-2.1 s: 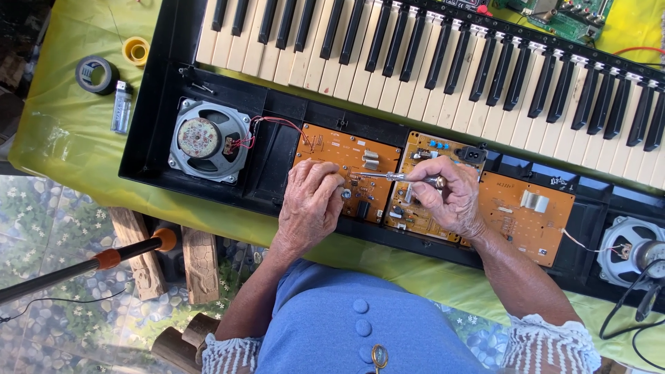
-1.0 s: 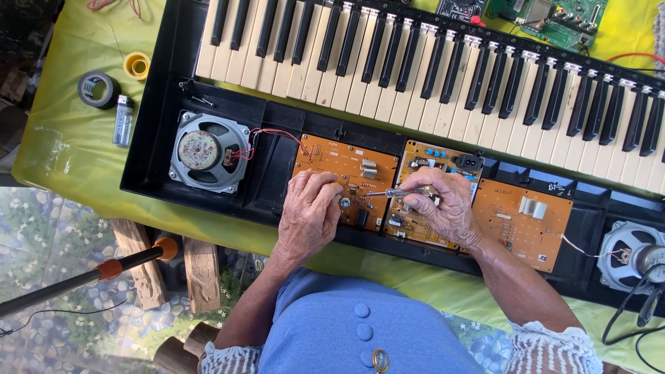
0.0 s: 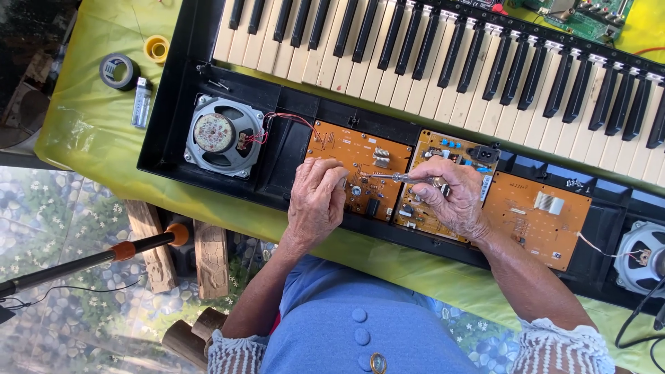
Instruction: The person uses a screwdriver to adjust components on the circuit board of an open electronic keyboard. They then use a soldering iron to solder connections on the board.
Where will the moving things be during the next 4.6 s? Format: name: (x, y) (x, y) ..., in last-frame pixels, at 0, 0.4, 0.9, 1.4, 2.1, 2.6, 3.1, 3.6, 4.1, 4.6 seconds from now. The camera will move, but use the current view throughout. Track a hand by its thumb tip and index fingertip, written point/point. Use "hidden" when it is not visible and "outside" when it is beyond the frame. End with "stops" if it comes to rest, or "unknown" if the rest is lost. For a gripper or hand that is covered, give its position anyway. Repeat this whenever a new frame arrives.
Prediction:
clear-handled tester screwdriver: (404, 179) (405, 176) (403, 177) (406, 175) (397, 186) (395, 186) stops
right hand: (412, 181)/(410, 172) (411, 180)/(410, 170) (409, 178)/(408, 169) (419, 176)/(418, 168) (410, 183)/(409, 177) (404, 187)/(403, 181) (400, 189)/(398, 181) (399, 192)/(397, 184) (408, 193)/(405, 183) (406, 190)/(404, 182)

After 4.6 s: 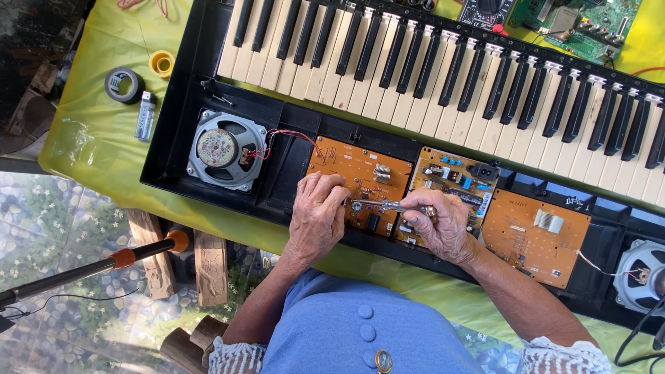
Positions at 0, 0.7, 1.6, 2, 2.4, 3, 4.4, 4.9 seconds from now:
clear-handled tester screwdriver: (392, 207) (399, 207) (395, 209) (392, 211) (378, 237) (369, 250) (397, 226) (398, 226)
right hand: (406, 209)/(404, 200) (412, 207)/(408, 202) (405, 205)/(402, 203) (400, 209)/(398, 206) (376, 264)/(373, 252) (362, 277)/(362, 264) (384, 226)/(389, 232) (385, 225)/(393, 233)

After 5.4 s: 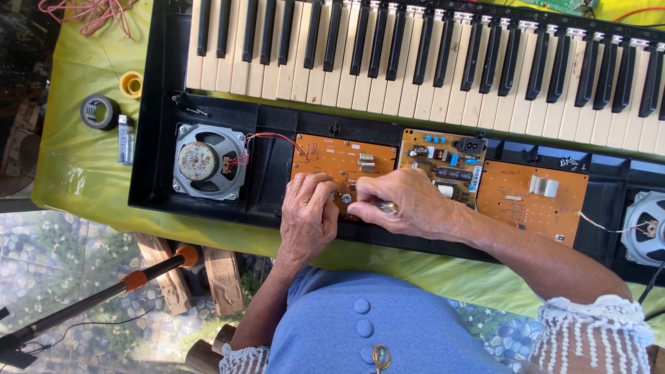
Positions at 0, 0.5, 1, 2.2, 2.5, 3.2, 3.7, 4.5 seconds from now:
clear-handled tester screwdriver: (378, 206) (331, 192) (329, 193) (337, 208) (342, 221) (431, 189) outside (621, 264)
left hand: (327, 196)/(336, 191) (341, 206)/(343, 204) (339, 201)/(336, 200) (344, 219)/(340, 207) (347, 217)/(338, 209) (391, 212)/(379, 198) (436, 212)/(447, 197) (446, 206)/(453, 191)
right hand: (352, 203)/(367, 209) (308, 203)/(326, 203) (312, 205)/(311, 199) (325, 218)/(325, 203) (331, 227)/(329, 220) (451, 186)/(442, 176) outside (637, 278)/(640, 278)

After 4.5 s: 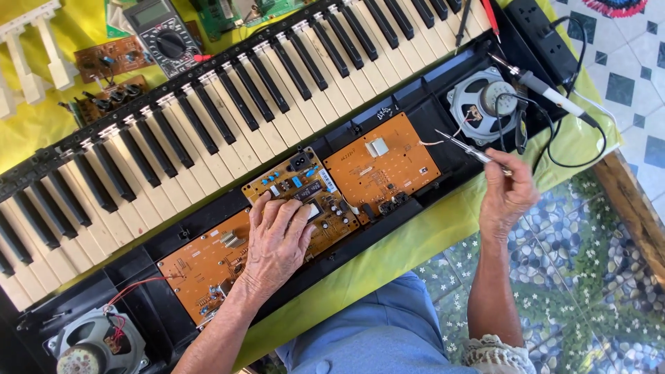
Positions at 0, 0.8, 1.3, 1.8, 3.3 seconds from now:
clear-handled tester screwdriver: (475, 153) (446, 142) stops
white and grey soldering iron: (542, 89) (542, 89) (549, 76) (564, 95) (229, 245)
left hand: (313, 222)/(308, 207) (313, 222)/(310, 207) (310, 221)/(306, 208) (301, 222)/(300, 210) (235, 246)/(214, 225)
right hand: (487, 157)/(490, 154) (577, 105)/(573, 100) (557, 89)/(557, 93) (570, 119)/(577, 94) (591, 115)/(582, 117)

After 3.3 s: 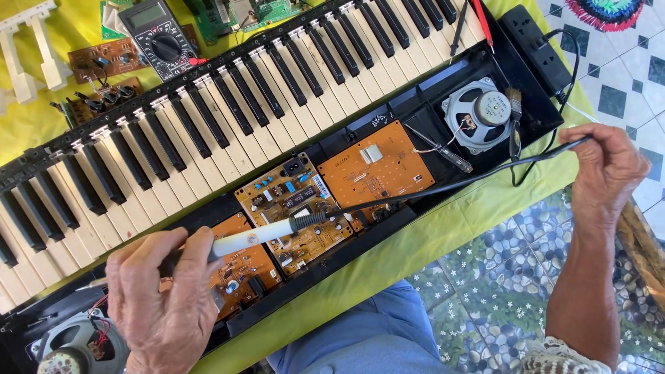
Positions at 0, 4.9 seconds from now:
white and grey soldering iron: (216, 248) outside
left hand: (222, 250)/(200, 228) outside

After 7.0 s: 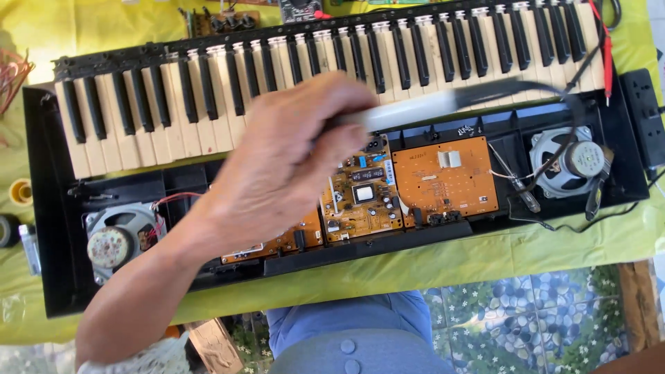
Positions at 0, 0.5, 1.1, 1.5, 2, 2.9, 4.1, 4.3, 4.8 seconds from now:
white and grey soldering iron: (374, 117) (445, 202) (378, 136) (335, 124) (356, 153) (351, 147) (332, 176) (328, 181) (326, 184)
left hand: (359, 126)/(374, 126) (434, 201)/(460, 198) (346, 160)/(353, 134) (311, 142)/(313, 123) (324, 168)/(328, 149) (311, 179)/(309, 174) (284, 228)/(277, 222) stops
right hand: (628, 303)/(617, 243) (443, 224)/(437, 152) (376, 143)/(344, 112) (310, 133)/(315, 114) (332, 153)/(339, 148) (325, 161)/(323, 154) (305, 191)/(305, 181) (303, 195)/(305, 185) (298, 201)/(303, 190)

